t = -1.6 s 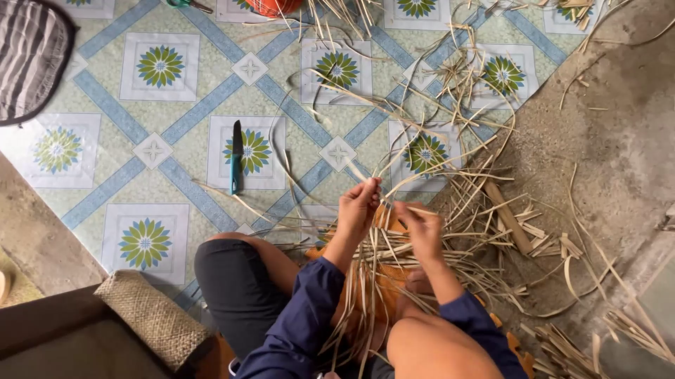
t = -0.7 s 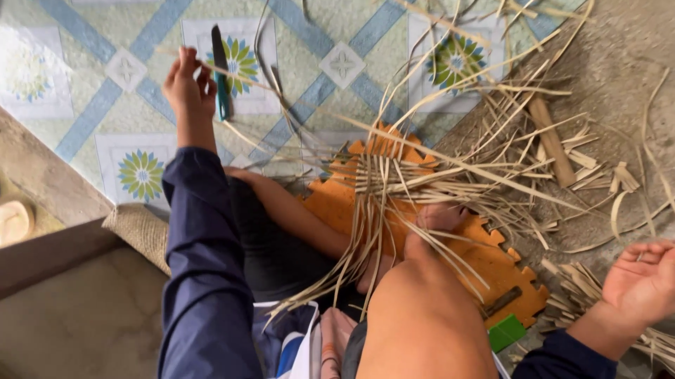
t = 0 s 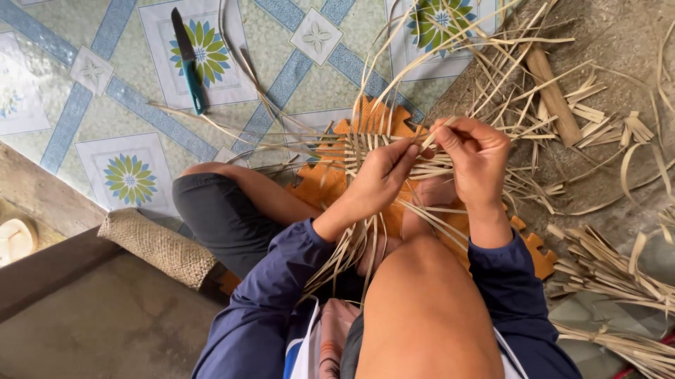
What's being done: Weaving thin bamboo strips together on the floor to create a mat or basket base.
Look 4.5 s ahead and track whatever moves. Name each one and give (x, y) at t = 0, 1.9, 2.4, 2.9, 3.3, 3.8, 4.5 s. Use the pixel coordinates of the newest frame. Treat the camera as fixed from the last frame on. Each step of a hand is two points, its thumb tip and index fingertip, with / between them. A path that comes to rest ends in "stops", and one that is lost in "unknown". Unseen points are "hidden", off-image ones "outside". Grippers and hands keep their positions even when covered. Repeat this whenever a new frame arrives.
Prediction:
long thin bamboo strip: (430, 137) (462, 150) (453, 106) (398, 125) (392, 143) (381, 138) (381, 135)
left hand: (416, 148)/(427, 156) (305, 145)/(305, 157) (313, 130)/(306, 125) (376, 144)/(362, 136) (380, 146)/(369, 137) (370, 127)/(372, 123) (374, 134)/(374, 133)
right hand: (438, 129)/(442, 126) (667, 145)/(672, 142) (668, 119)/(667, 101) (398, 131)/(399, 127) (397, 137)/(395, 138) (399, 152)/(397, 154) (390, 142)/(389, 138)

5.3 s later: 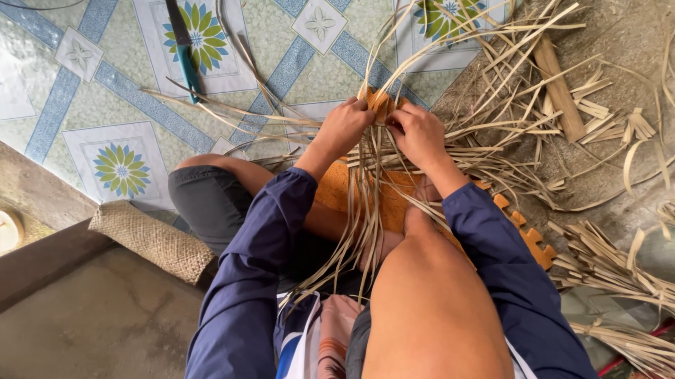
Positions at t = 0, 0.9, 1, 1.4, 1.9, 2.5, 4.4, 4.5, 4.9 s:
left hand: (366, 117)/(367, 122) (367, 118)/(364, 122) (362, 118)/(363, 119) (359, 115)/(367, 101) (364, 113)/(368, 116) (363, 121)/(366, 121) (376, 148)/(378, 123) (376, 141)/(376, 123) (380, 113)/(382, 98)
right hand: (390, 129)/(392, 123) (379, 135)/(378, 125) (375, 134)/(380, 125) (377, 127)/(377, 125) stops

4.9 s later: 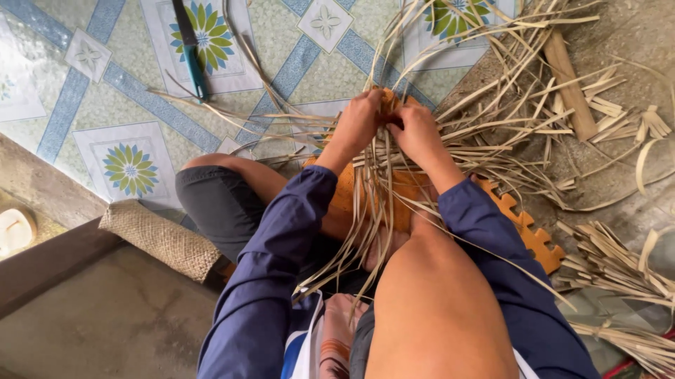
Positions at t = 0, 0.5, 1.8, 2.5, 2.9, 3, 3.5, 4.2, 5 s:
left hand: (381, 115)/(384, 100) (375, 117)/(380, 116) (376, 149)/(380, 128) (385, 123)/(381, 123) (381, 124)/(379, 123) (380, 125)/(379, 125) (382, 132)/(383, 131) (385, 138)/(386, 136) (394, 119)/(393, 116)
right hand: (390, 126)/(388, 120) (388, 129)/(387, 124) (380, 67)/(382, 67) (394, 124)/(392, 117) (392, 130)/(391, 125) (389, 127)/(388, 123) (388, 119)/(390, 115) (404, 100)/(405, 101) (398, 139)/(397, 134)

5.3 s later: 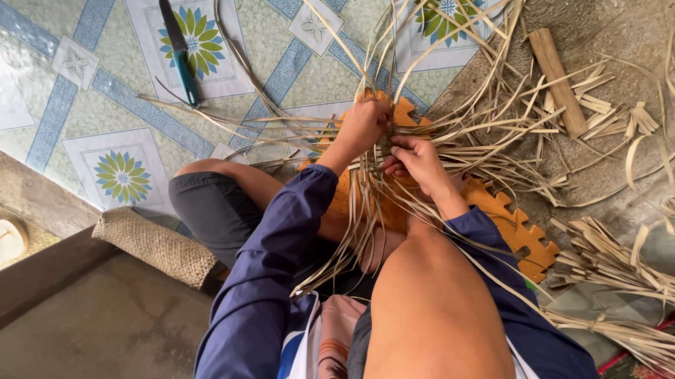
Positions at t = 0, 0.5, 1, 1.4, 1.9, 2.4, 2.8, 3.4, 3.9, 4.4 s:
left hand: (388, 125)/(386, 122) (386, 125)/(383, 127) (387, 145)/(390, 131) (382, 156)/(383, 153) (353, 126)/(348, 113) (354, 125)/(349, 123) (355, 128)/(350, 126) (353, 133)/(348, 130) (354, 132)/(349, 122) (348, 135)/(349, 127)
right hand: (394, 148)/(392, 140) (392, 148)/(388, 137) (397, 182)/(384, 176) (378, 134)/(367, 132) (365, 131)/(368, 122) (361, 139)/(364, 124) (365, 130)/(364, 127) (360, 133)/(364, 125) (365, 142)/(367, 125) (363, 137)/(362, 134)

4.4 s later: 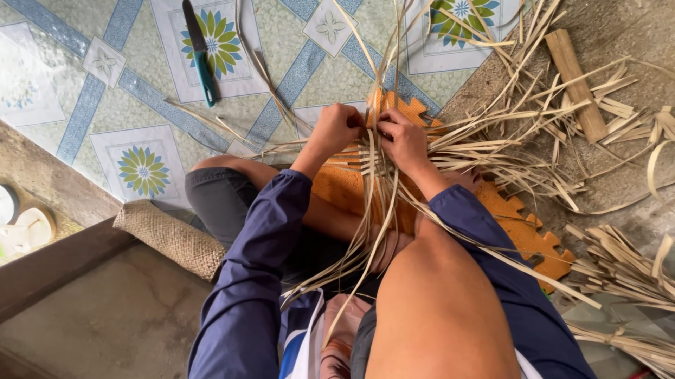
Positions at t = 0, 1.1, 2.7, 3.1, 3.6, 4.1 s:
left hand: (361, 134)/(363, 126) (360, 137)/(365, 132) (362, 131)/(364, 122) (366, 119)/(365, 111) (408, 80)/(387, 38) unknown
right hand: (376, 136)/(376, 133) (375, 135)/(373, 126) (365, 138)/(377, 140) (381, 140)/(382, 143) (358, 148)/(378, 147) (359, 159)/(378, 148)

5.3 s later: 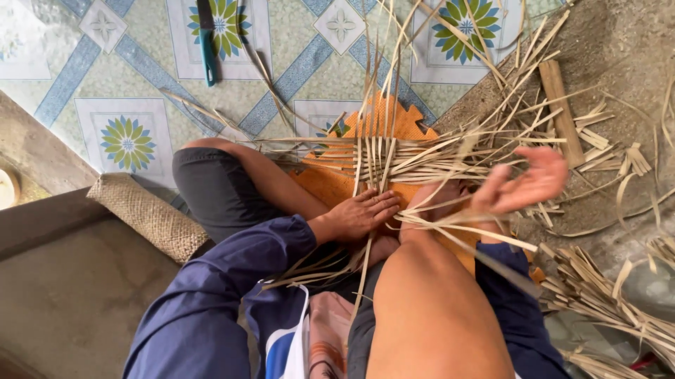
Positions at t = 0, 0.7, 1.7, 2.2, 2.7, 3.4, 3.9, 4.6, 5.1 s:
woven bamboo strip base: (377, 160) (380, 142) (399, 144) (393, 142) stops
loose bamboo strip scraps: (652, 158) (652, 158) (652, 158) outside outside (641, 159) hidden hidden outside
left hand: (379, 220)/(399, 205) (381, 216)/(397, 206) (392, 157)/(399, 163) (375, 160)/(384, 155) (399, 162)/(412, 164) (391, 143)/(400, 142) (383, 145)/(391, 142) (342, 129)/(350, 130) (353, 148)/(359, 145)
right hand: (507, 163)/(553, 157) (558, 151)/(559, 146) (559, 167)/(558, 174) outside unknown

